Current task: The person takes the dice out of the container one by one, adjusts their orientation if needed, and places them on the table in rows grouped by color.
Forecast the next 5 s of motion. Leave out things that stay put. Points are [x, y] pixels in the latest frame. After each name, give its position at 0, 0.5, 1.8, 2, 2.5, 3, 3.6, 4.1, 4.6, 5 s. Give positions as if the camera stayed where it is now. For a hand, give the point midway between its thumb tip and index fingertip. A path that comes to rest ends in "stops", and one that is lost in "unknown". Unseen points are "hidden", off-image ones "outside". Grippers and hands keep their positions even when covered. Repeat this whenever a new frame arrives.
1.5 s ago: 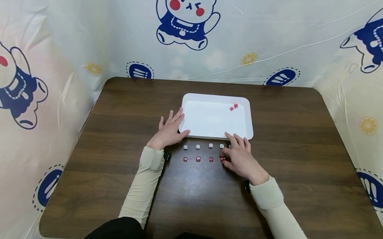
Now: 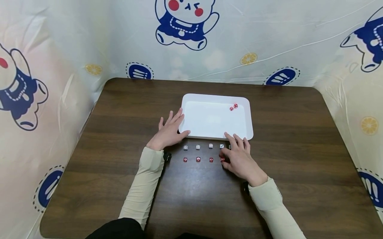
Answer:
right hand: [216, 160] [216, 156] [231, 109] [230, 108] [227, 109] stops

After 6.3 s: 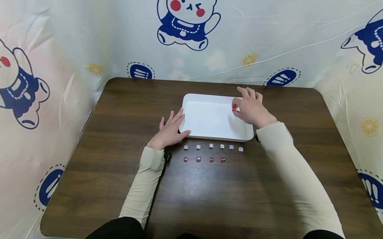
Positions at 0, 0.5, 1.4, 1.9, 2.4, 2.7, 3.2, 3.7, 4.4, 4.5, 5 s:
red die: [234, 110] [235, 116] [238, 132] [237, 141] [236, 150] [235, 153] [234, 157] stops
right hand: [229, 111] [230, 117] [234, 134] [233, 145] [231, 153] [230, 156] [230, 159] stops

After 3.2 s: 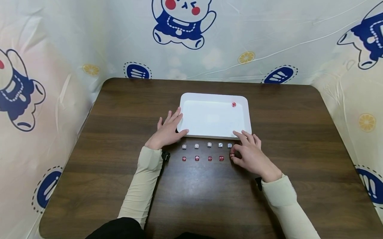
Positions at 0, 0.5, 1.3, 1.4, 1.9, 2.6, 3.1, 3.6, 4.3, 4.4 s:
right hand: [228, 157] [227, 159] [226, 160] [226, 159] [226, 159] [225, 159] [225, 159] [230, 144] [238, 113] [238, 110]

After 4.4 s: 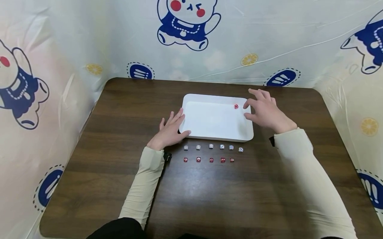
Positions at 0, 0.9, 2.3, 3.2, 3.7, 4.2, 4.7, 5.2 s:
right hand: [241, 112] [232, 104] [231, 108] [231, 113] [231, 113] [231, 113] [231, 112] [231, 109]

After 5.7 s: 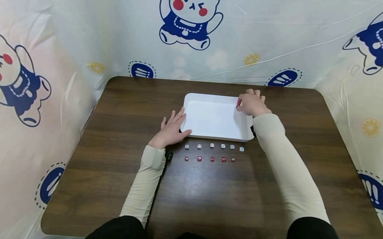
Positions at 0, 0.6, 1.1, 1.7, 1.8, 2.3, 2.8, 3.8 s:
red die: [238, 106] [240, 110] [244, 119] [246, 134] [246, 137] [244, 151] [245, 158] [244, 160]
right hand: [233, 108] [235, 111] [239, 121] [241, 136] [241, 139] [241, 153] [241, 159] [239, 162]

